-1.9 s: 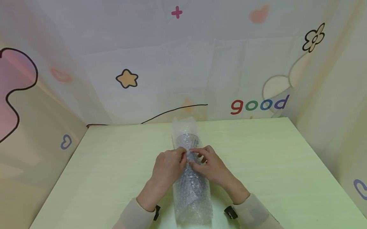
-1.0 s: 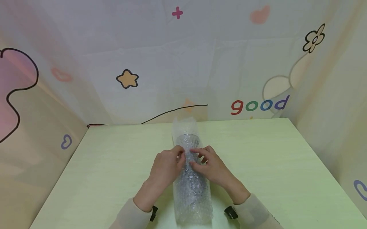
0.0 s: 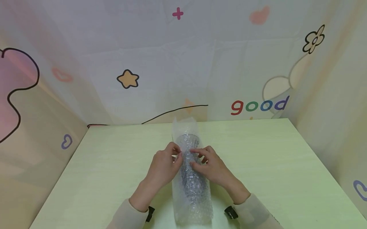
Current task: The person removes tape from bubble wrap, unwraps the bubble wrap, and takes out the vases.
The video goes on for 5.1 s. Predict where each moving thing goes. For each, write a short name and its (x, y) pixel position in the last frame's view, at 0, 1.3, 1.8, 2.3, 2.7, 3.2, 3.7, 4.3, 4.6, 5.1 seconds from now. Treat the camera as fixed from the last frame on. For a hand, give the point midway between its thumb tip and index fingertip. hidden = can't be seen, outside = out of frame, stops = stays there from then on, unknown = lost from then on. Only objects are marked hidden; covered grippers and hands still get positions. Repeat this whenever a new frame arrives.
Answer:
clear bubble wrap sheet: (191, 173) (191, 173) (190, 173) (190, 173) (189, 173) (187, 173) (185, 173) (182, 173) stops
small pinkish clear tape strip: (182, 153) (182, 154) (181, 154) (180, 154) (177, 154) (173, 154) (169, 157) (164, 159) (162, 160) (160, 161)
left hand: (183, 152) (184, 153) (183, 154) (182, 154) (180, 154) (176, 155) (172, 156) (168, 159) (166, 158) (166, 152)

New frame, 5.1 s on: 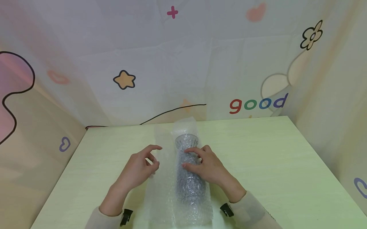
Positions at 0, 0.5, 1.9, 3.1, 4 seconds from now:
small pinkish clear tape strip: (158, 162) (155, 163) (149, 167) (146, 169) hidden
left hand: (164, 152) (162, 157) (156, 161) (157, 165) (156, 170)

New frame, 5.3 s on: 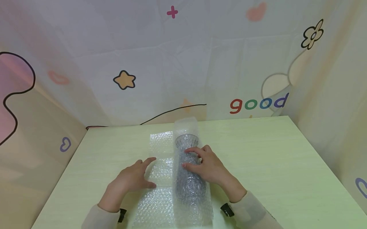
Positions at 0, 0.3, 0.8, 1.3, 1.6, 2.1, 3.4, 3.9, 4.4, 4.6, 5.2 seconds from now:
left hand: (160, 169) (160, 170) (160, 170) (160, 171) (160, 170) (162, 170) (171, 171) (172, 174) stops

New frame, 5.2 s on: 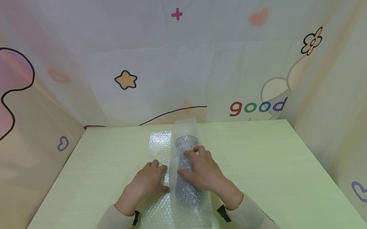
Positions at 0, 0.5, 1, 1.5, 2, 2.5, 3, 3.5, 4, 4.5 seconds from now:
right hand: (184, 158) (181, 163) (182, 164) (183, 163) (185, 160) (185, 158) (187, 157) (190, 155) (193, 155) (197, 154)

